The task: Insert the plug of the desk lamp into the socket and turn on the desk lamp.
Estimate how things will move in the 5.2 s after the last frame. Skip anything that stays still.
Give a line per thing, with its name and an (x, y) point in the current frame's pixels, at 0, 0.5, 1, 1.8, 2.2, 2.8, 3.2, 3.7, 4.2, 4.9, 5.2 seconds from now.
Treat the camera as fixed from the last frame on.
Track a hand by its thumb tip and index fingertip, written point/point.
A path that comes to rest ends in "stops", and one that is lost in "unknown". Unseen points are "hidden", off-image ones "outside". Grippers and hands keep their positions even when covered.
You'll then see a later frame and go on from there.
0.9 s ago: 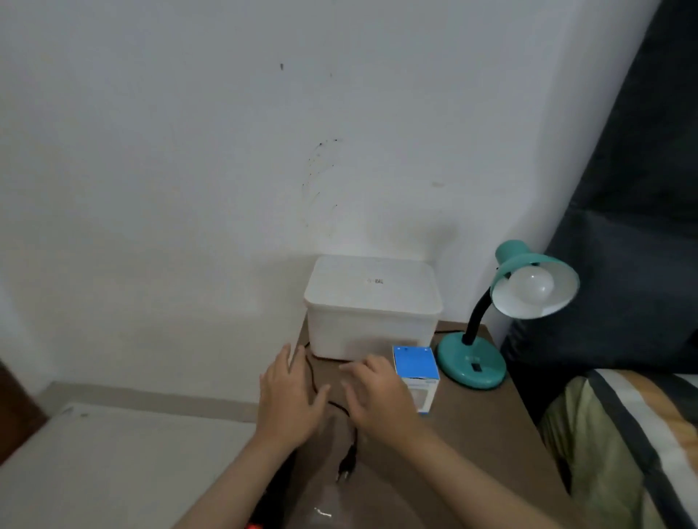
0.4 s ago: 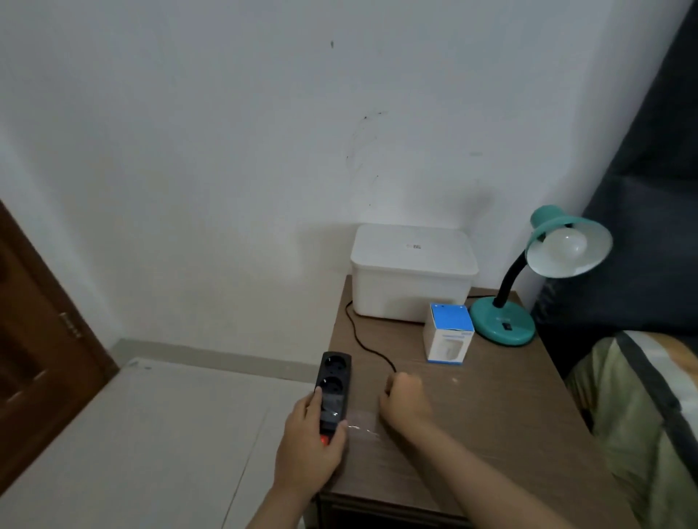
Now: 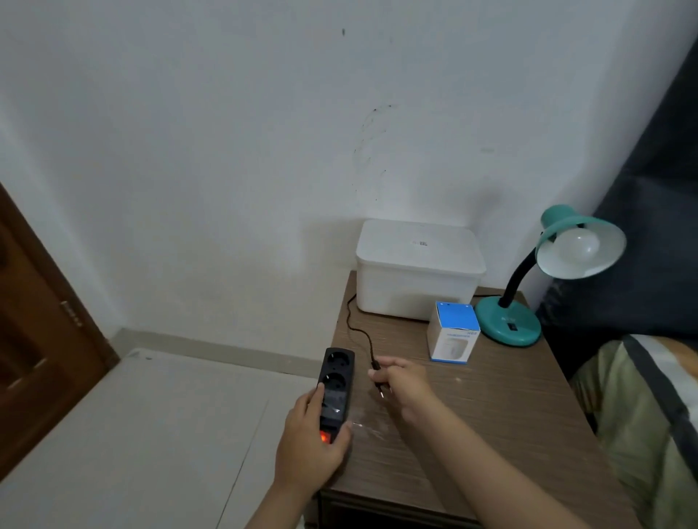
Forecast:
black lamp plug with cord: (377, 374) (362, 363) (350, 352) (337, 353) (339, 351) (343, 353) (337, 356) (336, 350) stops
left hand: (352, 422)/(324, 380) (352, 422)/(325, 381) (352, 424)/(324, 383) (350, 424)/(324, 381) (351, 423)/(325, 381) (351, 422)/(325, 383) (350, 423)/(324, 383) (368, 419)/(347, 383) (522, 377)/(511, 344) (519, 365)/(499, 326) (519, 364)/(498, 327)
right hand: (368, 377)/(370, 360) (349, 359)/(362, 351) (349, 347)/(353, 342) (332, 353)/(337, 350) (336, 351)/(341, 347) (339, 352)/(343, 350) (333, 360)/(339, 356) (406, 383)/(402, 376) (521, 338)/(524, 321) (518, 341)/(513, 326) (519, 343)/(513, 330)

